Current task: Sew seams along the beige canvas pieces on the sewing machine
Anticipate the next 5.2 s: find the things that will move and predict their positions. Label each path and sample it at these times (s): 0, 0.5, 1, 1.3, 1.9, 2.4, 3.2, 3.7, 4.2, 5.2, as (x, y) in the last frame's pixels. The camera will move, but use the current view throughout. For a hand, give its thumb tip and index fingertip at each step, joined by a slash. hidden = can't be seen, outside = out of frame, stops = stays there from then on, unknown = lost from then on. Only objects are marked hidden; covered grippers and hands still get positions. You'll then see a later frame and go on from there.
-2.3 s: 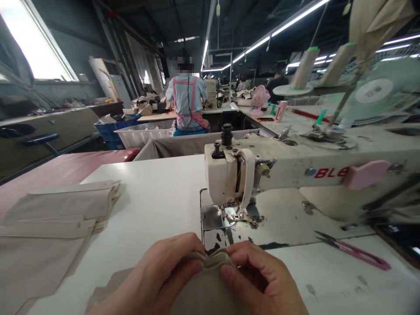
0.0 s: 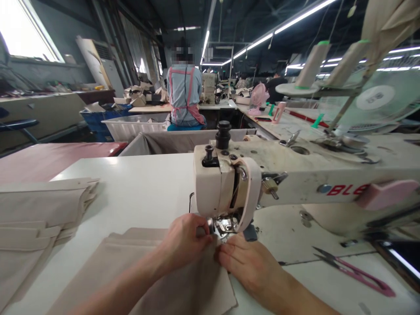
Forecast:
layered beige canvas piece: (161, 278) (164, 262) (162, 259) (155, 268) (153, 272) (154, 272) (157, 246) (156, 228) (189, 289) (190, 284)
left hand: (209, 239)/(209, 241) (210, 225)/(210, 225) (208, 229)/(206, 225) (218, 296)/(210, 267) (222, 291)/(227, 293) (221, 294)/(226, 289) (204, 221)/(210, 228) (199, 201)/(199, 200) (206, 281)/(221, 256) (224, 250)/(219, 243)
right hand: (226, 262)/(215, 263) (225, 242)/(217, 249) (226, 242)/(216, 250) (230, 250)/(220, 248) (229, 268)/(223, 254) (238, 283)/(224, 275) (230, 268)/(215, 262) (230, 263)/(214, 241) (225, 290)/(210, 279) (227, 243)/(221, 252)

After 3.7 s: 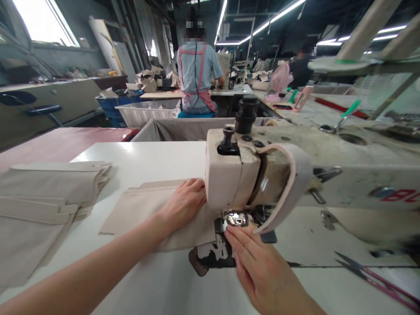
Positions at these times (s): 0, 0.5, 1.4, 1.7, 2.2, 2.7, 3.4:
layered beige canvas piece: (164, 214) (195, 278) (197, 274) (191, 274) (191, 274) (193, 275) (194, 264)
left hand: (208, 191)/(208, 190) (213, 272)/(230, 250) (234, 244)/(229, 236) (229, 252)/(226, 253) (231, 250)/(237, 249) (224, 233)/(228, 234) (219, 221)/(217, 232)
right hand: (239, 257)/(223, 233) (235, 289)/(217, 272) (238, 238)/(230, 246) (233, 244)/(230, 246) (233, 246)/(226, 245) (232, 247)/(226, 245) (227, 264)/(216, 248)

